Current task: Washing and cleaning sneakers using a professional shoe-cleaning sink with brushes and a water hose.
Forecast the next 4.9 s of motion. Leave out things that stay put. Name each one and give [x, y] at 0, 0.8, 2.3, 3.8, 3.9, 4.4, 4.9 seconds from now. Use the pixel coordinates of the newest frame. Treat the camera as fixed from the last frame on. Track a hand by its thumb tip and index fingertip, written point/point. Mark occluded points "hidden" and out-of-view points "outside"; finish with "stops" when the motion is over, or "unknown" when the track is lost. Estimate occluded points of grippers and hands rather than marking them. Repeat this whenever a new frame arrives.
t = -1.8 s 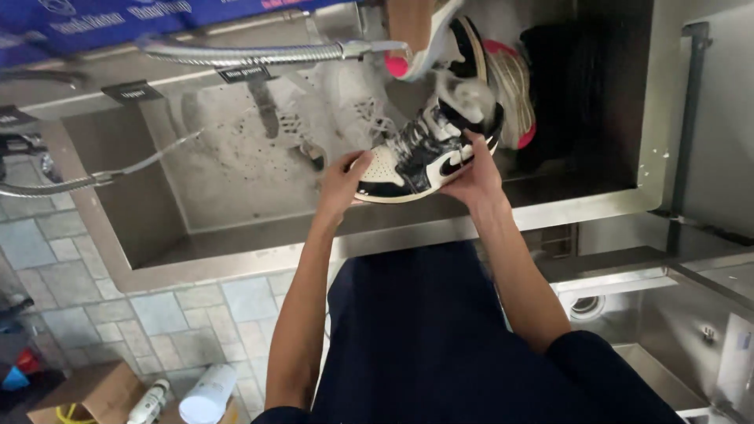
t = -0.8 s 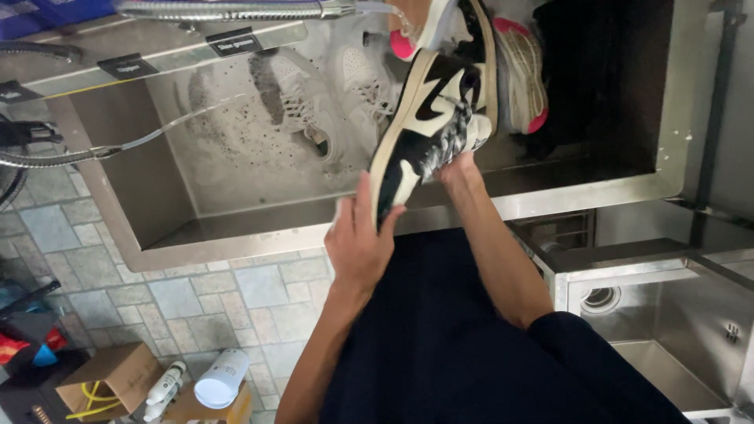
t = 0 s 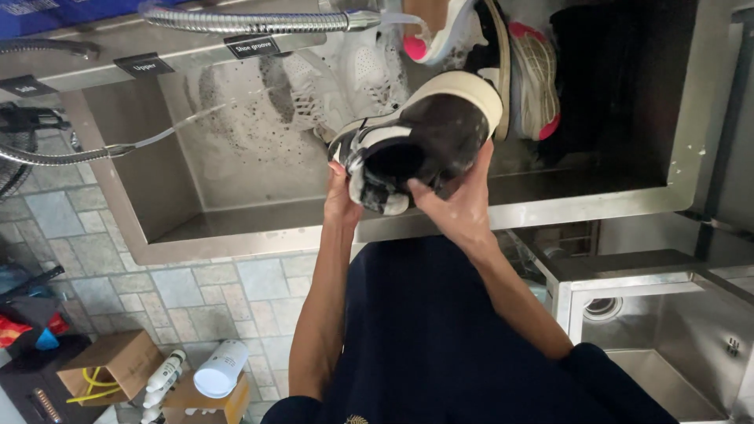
black and white sneaker: [418, 141] [466, 129] outside outside [673, 3] [658, 12] [640, 31]
left hand: [331, 164]/[353, 143] [386, 156]/[408, 169] outside outside outside outside outside
right hand: [414, 183]/[459, 127] [448, 157]/[479, 124] outside outside outside outside [671, 9]/[644, 9]

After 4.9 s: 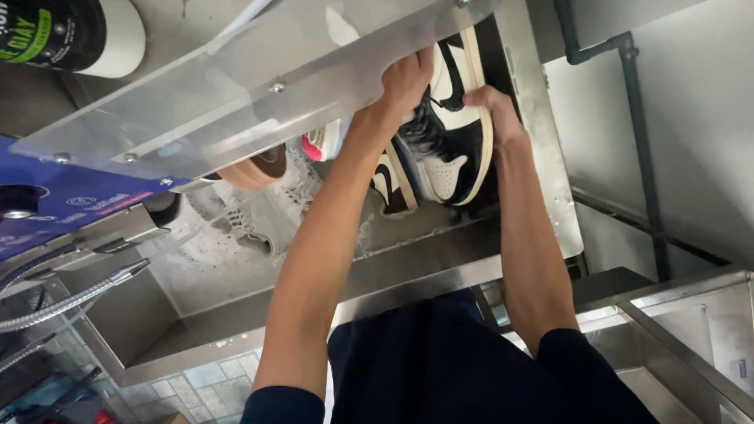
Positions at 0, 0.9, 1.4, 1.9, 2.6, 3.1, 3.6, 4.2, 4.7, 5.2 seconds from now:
black and white sneaker: [451, 118] [447, 107] [462, 97] [463, 95] [422, 73] [461, 60] [462, 38] [452, 59] [413, 83] [463, 66]
left hand: [408, 58]/[417, 30] [424, 28]/[418, 28] [429, 39]/[425, 34] [426, 32]/[406, 19] [386, 66]/[372, 58] [391, 142]/[341, 118] [357, 130]/[333, 110] [342, 138]/[315, 115] [328, 145]/[330, 125] [399, 114]/[371, 87]
right hand: [472, 95]/[458, 93] [475, 81]/[457, 80] [463, 59]/[459, 30] [443, 58]/[463, 24] [402, 66]/[411, 35] [363, 114]/[356, 68] [358, 90]/[351, 37] [373, 117]/[345, 47] [372, 121]/[316, 105] [415, 111]/[401, 81]

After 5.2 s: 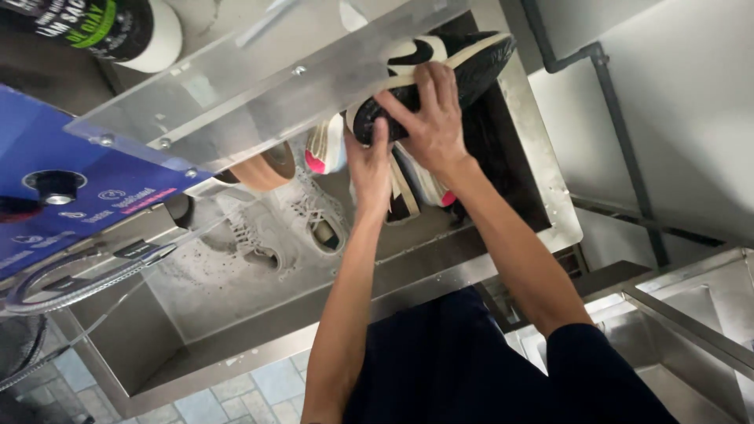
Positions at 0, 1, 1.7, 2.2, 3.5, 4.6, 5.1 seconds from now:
black and white sneaker: [430, 77] [423, 79] [425, 95] [413, 135] [469, 139] [365, 255] [377, 223]
left hand: [379, 121]/[354, 103] [367, 132]/[342, 113] [392, 96]/[364, 70] [427, 71]/[408, 36] [442, 81]/[417, 55] [309, 267]/[284, 231] [338, 257]/[301, 218]
right hand: [393, 119]/[377, 91] [385, 124]/[376, 96] [388, 113]/[411, 45] [421, 128]/[438, 76] [455, 146]/[504, 89] [439, 292]/[389, 250] [446, 211]/[436, 190]

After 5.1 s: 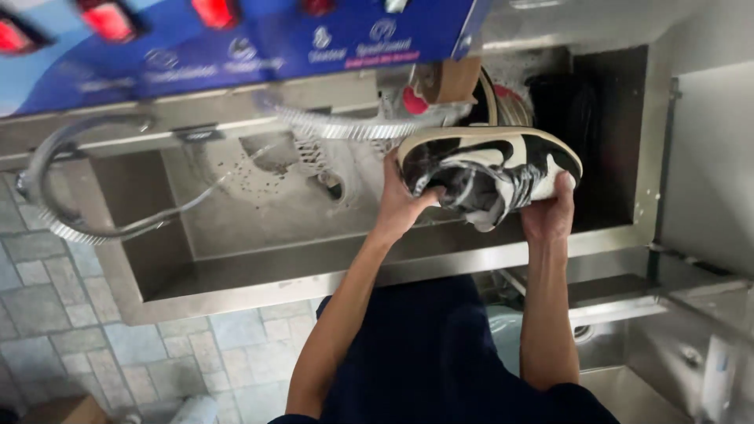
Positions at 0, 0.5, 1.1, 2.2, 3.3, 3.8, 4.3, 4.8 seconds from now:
black and white sneaker: [489, 171] [507, 158] [507, 155] [470, 166] [453, 185] [444, 182] [432, 184] [425, 184]
left hand: [444, 195]/[409, 143] [449, 172]/[408, 140] [448, 170]/[410, 135] [447, 164]/[415, 118] [460, 232]/[410, 166] [444, 230]/[410, 175] [426, 218]/[398, 171] [402, 222]/[385, 172]
right hand: [568, 175]/[550, 154] [580, 154]/[562, 140] [586, 153]/[566, 141] [461, 174]/[456, 116] [465, 168]/[459, 135] [461, 174]/[459, 152] [451, 180]/[448, 160] [450, 186]/[448, 177]

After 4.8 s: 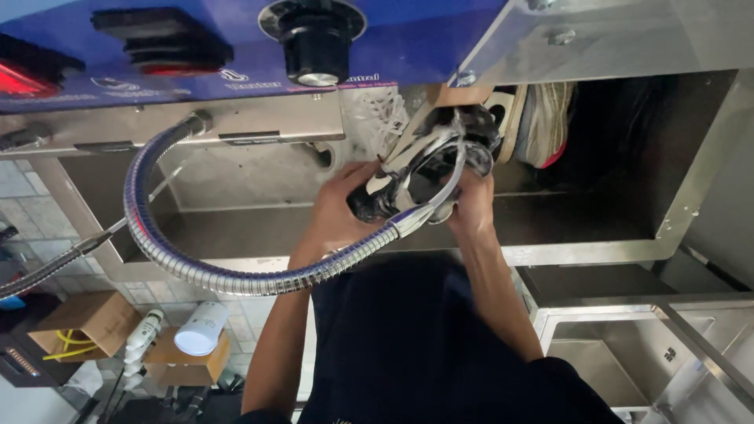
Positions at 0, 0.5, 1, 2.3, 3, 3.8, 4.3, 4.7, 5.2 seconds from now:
black and white sneaker: [426, 171] [405, 172] [379, 167] [385, 180] [429, 186] [446, 182] [412, 201] [440, 205] [459, 176]
left hand: [393, 221]/[382, 159] [367, 212]/[321, 171] [309, 187]/[285, 168] [329, 219]/[311, 196] [395, 244]/[375, 217] [445, 260]/[429, 221] [411, 233]/[407, 204] [423, 253]/[379, 174] [445, 208]/[401, 138]
right hand: [455, 169]/[455, 159] [455, 173]/[451, 159] [434, 179]/[435, 178] [432, 190]/[431, 172] [461, 182]/[497, 136] [458, 152]/[475, 107] [414, 189]/[412, 122] [449, 223]/[435, 148] [469, 188]/[464, 137]

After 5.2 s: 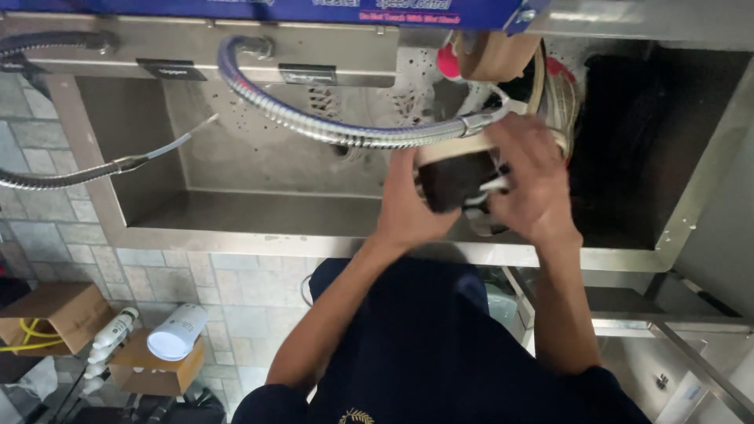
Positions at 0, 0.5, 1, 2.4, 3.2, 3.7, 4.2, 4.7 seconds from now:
black and white sneaker: [477, 171] [480, 167] [476, 180] [471, 189] [480, 170] [492, 154] [502, 148] [485, 148]
left hand: [460, 202]/[424, 129] [474, 160]/[440, 99] [478, 135]/[432, 83] [471, 217]/[423, 133] [457, 141]/[429, 101] [421, 152]/[408, 97] [419, 156]/[404, 96] [406, 155]/[385, 98]
right hand: [484, 185]/[486, 132] [507, 187]/[512, 141] [509, 188]/[509, 154] [504, 216]/[510, 145] [514, 169]/[514, 141] [495, 149]/[517, 104] [592, 156]/[599, 135] [569, 157]/[573, 143]

